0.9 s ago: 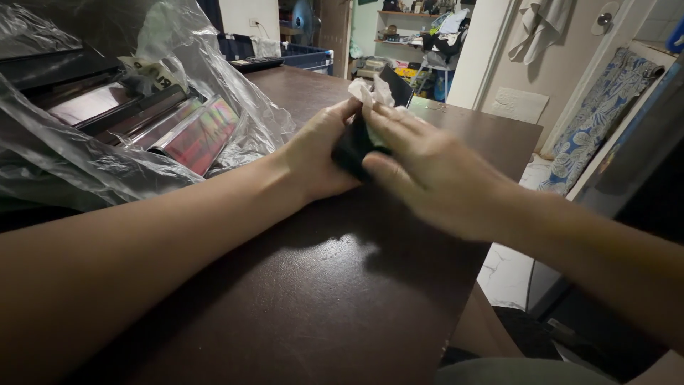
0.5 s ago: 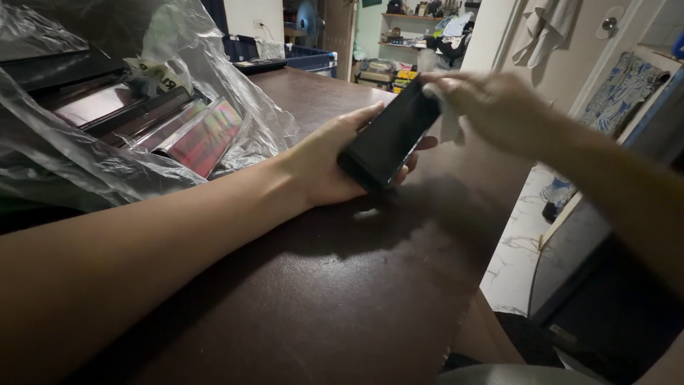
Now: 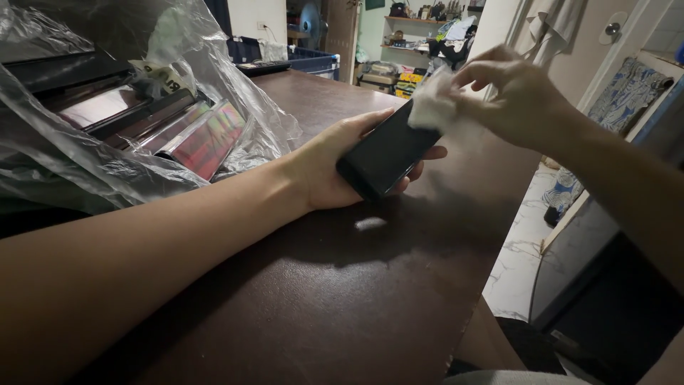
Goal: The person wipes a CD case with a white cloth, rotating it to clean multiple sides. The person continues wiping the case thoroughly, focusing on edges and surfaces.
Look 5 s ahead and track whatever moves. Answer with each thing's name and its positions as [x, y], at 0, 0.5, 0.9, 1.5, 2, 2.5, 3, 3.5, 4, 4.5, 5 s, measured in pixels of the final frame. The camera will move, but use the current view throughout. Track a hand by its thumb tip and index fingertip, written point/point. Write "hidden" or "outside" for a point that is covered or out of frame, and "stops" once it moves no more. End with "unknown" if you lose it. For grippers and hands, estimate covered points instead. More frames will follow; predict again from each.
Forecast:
black CD case: [391, 144] [378, 139] [394, 143] [401, 139] [403, 142] [411, 109] [390, 143] [376, 144] [372, 133] [403, 139] [396, 141]
white cloth: [433, 103] [383, 131] [440, 90] [452, 70] [451, 85] [359, 144] [439, 82] [380, 107] [367, 112] [465, 97] [440, 80]
left hand: [394, 109]/[432, 124] [377, 112]/[405, 123] [388, 110]/[426, 124] [393, 108]/[431, 125] [396, 109]/[436, 127] [381, 113]/[402, 130] [385, 110]/[418, 128] [365, 110]/[393, 118] [356, 109]/[387, 114] [391, 116]/[429, 133] [385, 111]/[426, 127]
right hand: [450, 96]/[453, 85] [384, 154]/[381, 147] [435, 100]/[442, 89] [453, 72]/[468, 52] [456, 94]/[463, 83] [365, 179]/[361, 173] [428, 98]/[428, 90] [383, 150]/[378, 114] [379, 189]/[367, 134] [470, 107]/[464, 100] [448, 95]/[458, 83]

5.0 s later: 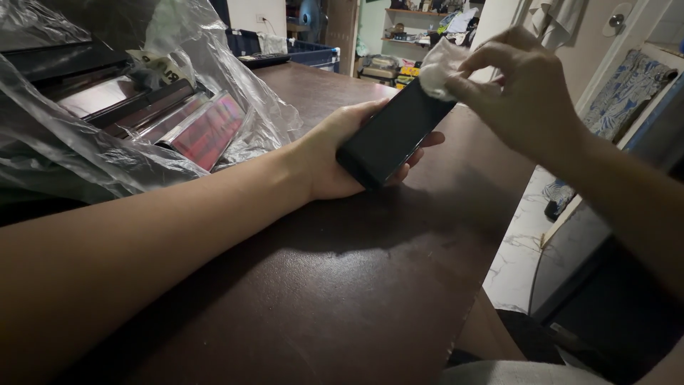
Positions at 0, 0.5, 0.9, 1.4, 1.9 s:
black CD case: [398, 130] [383, 132] [384, 135] [389, 159] [388, 157]
white cloth: [442, 68] [437, 89] [426, 92] [442, 132] [436, 127]
left hand: [387, 100]/[428, 116] [382, 100]/[420, 116] [385, 81]/[422, 119] [409, 126]/[419, 139] [404, 121]/[414, 136]
right hand: [451, 84]/[461, 71] [443, 118]/[420, 68] [427, 101]/[442, 83] [471, 47]/[488, 45] [470, 62]/[477, 54]

